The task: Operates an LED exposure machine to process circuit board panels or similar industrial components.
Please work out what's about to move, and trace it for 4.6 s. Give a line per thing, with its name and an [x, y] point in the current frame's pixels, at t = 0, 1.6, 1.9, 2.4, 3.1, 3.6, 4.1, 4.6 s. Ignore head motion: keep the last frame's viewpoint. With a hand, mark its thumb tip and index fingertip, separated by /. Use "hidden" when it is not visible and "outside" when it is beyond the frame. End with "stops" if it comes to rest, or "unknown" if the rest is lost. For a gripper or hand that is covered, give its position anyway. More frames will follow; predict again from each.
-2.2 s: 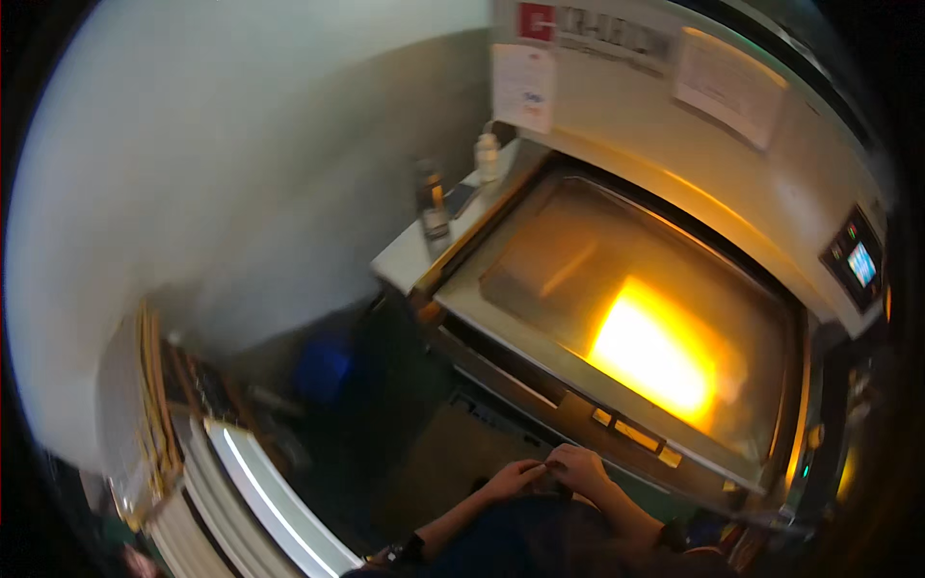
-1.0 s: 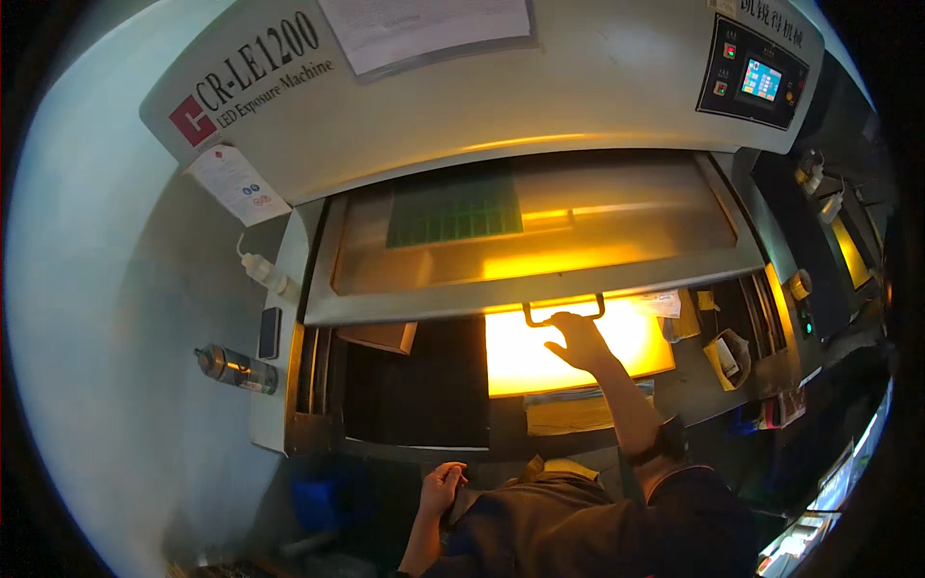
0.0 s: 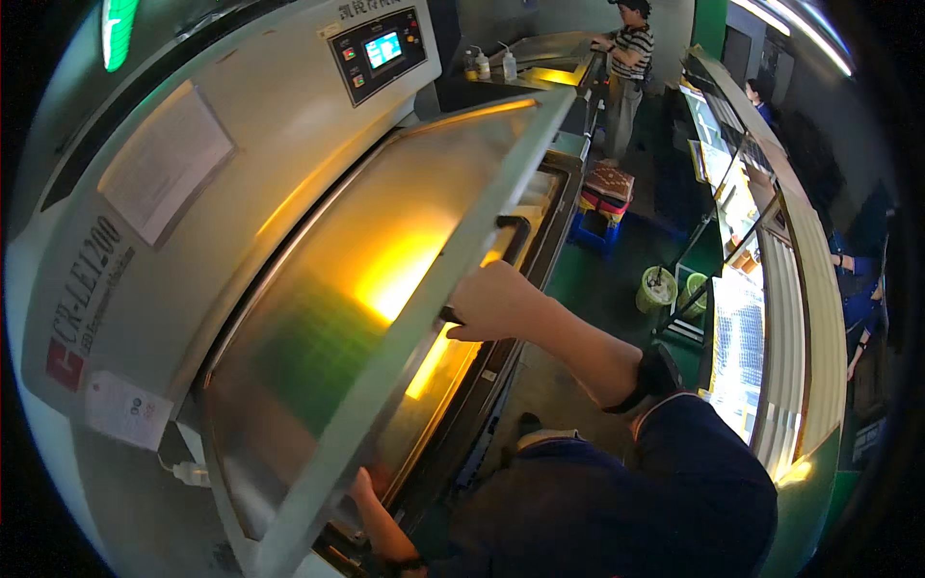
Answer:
green circuit board panel: [311, 354] [579, 375] [693, 434] [696, 529] hidden hidden hidden hidden
green circuit board panel: hidden [784, 546] [784, 546] [784, 554] [536, 333] [346, 361] [367, 385] [335, 356]
upper exposure drawer with clear hinged lid: [379, 311] [530, 332] [530, 332] [530, 332] [530, 332] [530, 332] [330, 317] [390, 320]
left hand: [349, 447]/[340, 459] [454, 446]/[456, 423] [568, 429]/[573, 398] [771, 474]/[765, 480] [485, 477]/[489, 458] [411, 425]/[383, 406] [400, 404]/[370, 391] [495, 366]/[488, 353]
right hand: [453, 335]/[466, 309] [649, 440]/[638, 441] [671, 518]/[661, 513] [691, 539]/[679, 533] [540, 426]/[535, 417] [433, 317]/[437, 286] [441, 201]/[439, 175] [544, 380]/[546, 364]

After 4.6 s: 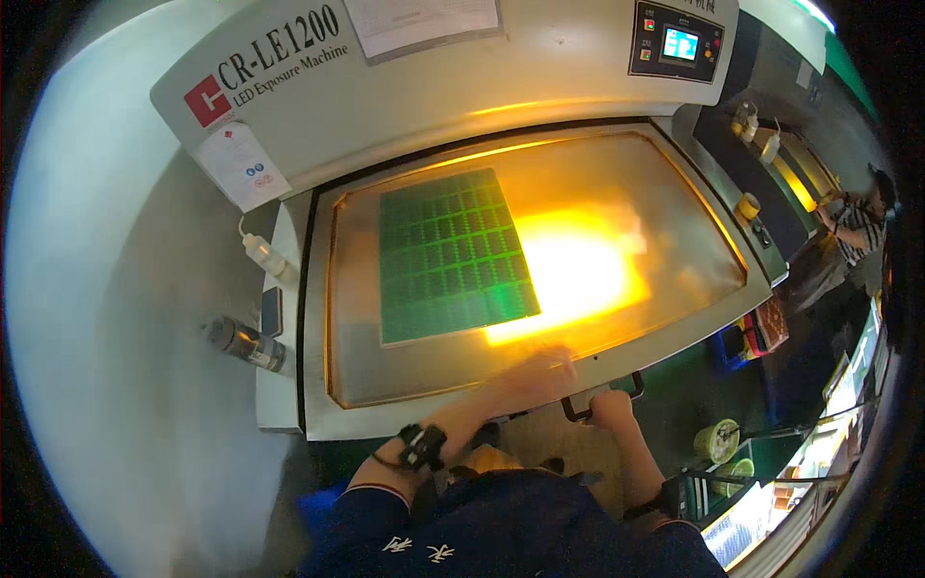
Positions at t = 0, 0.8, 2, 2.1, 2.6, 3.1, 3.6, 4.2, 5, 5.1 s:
yellow squeegee with blue edge: hidden hidden [751, 402] [712, 359] [483, 380] [415, 204] [404, 200] [482, 361] [467, 179] [461, 176]
left hand: [568, 380]/[572, 364] [529, 351]/[517, 315] [555, 333]/[543, 295] [547, 337]/[524, 307] [410, 419]/[426, 381] [372, 225]/[388, 208] [365, 217]/[379, 196] [400, 408]/[421, 372] [422, 199]/[434, 184] [424, 189]/[436, 172]
right hand: [588, 422]/[601, 411] [624, 376]/[628, 365] [734, 479]/[743, 464] [726, 420]/[726, 416] [530, 383]/[512, 365] [469, 198]/[443, 187] [459, 195]/[434, 183] [528, 376]/[508, 356] [516, 179]/[492, 168] [513, 170]/[490, 159]

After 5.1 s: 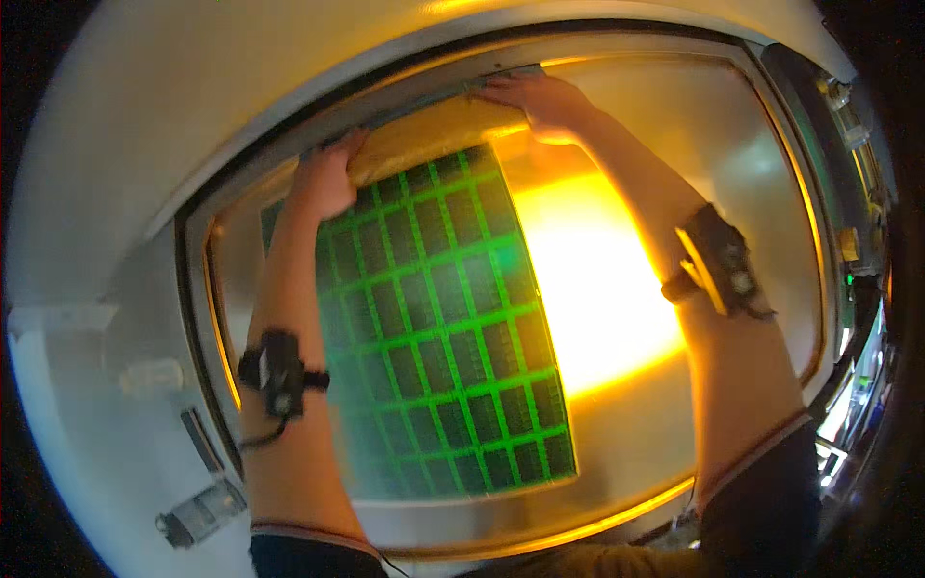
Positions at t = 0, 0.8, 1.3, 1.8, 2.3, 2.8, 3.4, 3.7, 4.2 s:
yellow squeegee with blue edge: [422, 130] [543, 464] [589, 414] [564, 488] [377, 224] [447, 136] [532, 422] [594, 452] [583, 381]
upper exposure drawer with clear hinged lid: [513, 282] [513, 282] [513, 282] [513, 282] [513, 282] [513, 282] [639, 280] [562, 346] [562, 346]
left hand: [350, 161]/[371, 121] [485, 539]/[512, 492] [541, 527]/[561, 480] [482, 539]/[496, 504] [316, 277]/[321, 224] [372, 186]/[389, 132] [479, 493]/[484, 457] [553, 506]/[538, 489] [557, 567]/[547, 565]
right hand: [533, 103]/[484, 80] [663, 491]/[646, 481] [822, 285]/[842, 272] [691, 456]/[685, 419] [478, 210]/[438, 182] [554, 117]/[517, 96] [635, 437]/[614, 426] [665, 429]/[645, 430] [649, 369]/[636, 349]

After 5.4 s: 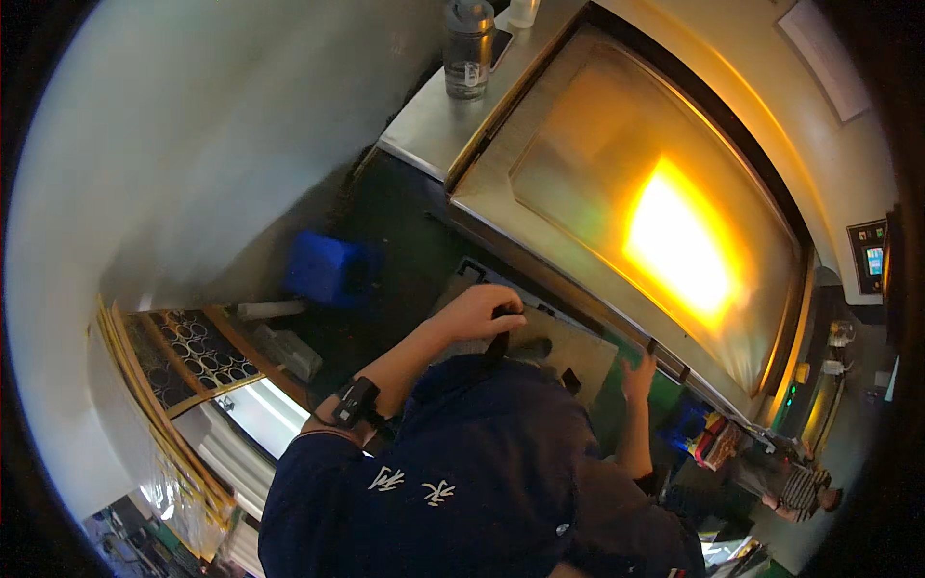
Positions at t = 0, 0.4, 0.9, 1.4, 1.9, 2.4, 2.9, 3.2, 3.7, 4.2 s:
blue-teal board panel: hidden hidden hidden hidden hidden outside outside outside outside [777, 378]
lower exposure drawer with clear hinged lid: [650, 217] [650, 217] [650, 217] [650, 217] [650, 217] [650, 217] [713, 249] [729, 272] [705, 244] [749, 272]
left hand: [522, 322]/[515, 311] [602, 388]/[623, 363] [590, 386]/[600, 346] [613, 382]/[607, 388] [611, 334]/[602, 340] [617, 340]/[623, 332] [620, 342]/[636, 328] [670, 343]/[670, 314] [787, 197]/[781, 184] [858, 259]/[851, 255]
right hand: [625, 359]/[640, 358] [562, 368]/[558, 362] [641, 376]/[619, 370] [615, 388]/[616, 382] [650, 382]/[645, 368] [638, 407]/[640, 402] [644, 553]/[649, 561] outside outside [741, 426]/[748, 422]

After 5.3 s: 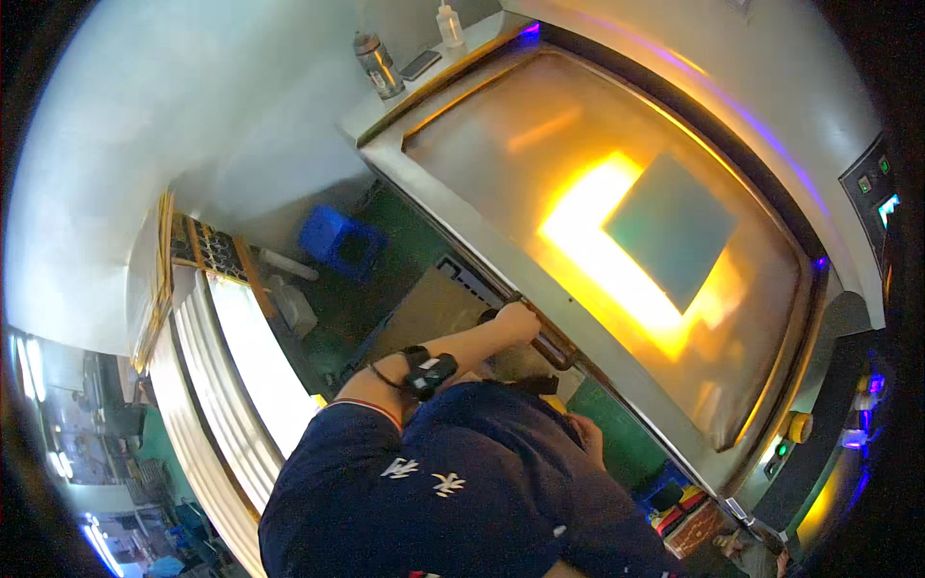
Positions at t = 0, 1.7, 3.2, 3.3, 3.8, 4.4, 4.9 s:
yellow squeegee with blue edge: hidden hidden [574, 367] [566, 384] [513, 372] [594, 315] [694, 169]
left hand: [524, 340]/[522, 328] [508, 362]/[513, 336] [372, 329]/[380, 307] [365, 313]/[370, 290] [465, 329]/[498, 300] [543, 280]/[575, 274] [652, 141]/[668, 138]

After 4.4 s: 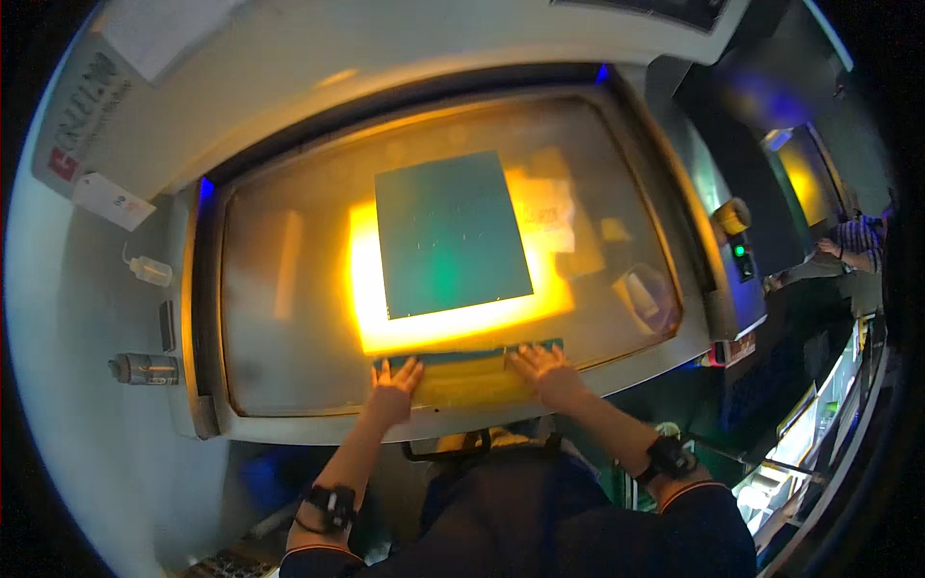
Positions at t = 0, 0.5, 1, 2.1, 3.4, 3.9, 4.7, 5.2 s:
yellow squeegee with blue edge: [468, 376] [419, 143] [475, 370] [472, 196] [501, 360] [534, 374] [514, 367] [488, 197]
left hand: [405, 395]/[419, 364] [363, 166]/[373, 145] [416, 392]/[429, 356] [418, 212]/[429, 188] [445, 383]/[464, 349] [474, 409]/[482, 369] [454, 399]/[462, 358] [445, 255]/[448, 236]
right hand: [536, 377]/[516, 355] [476, 142]/[450, 123] [552, 367]/[520, 340] [537, 189]/[513, 173] [573, 357]/[551, 335] [722, 265]/[744, 250] [691, 318]/[705, 295] [592, 515]/[595, 508]

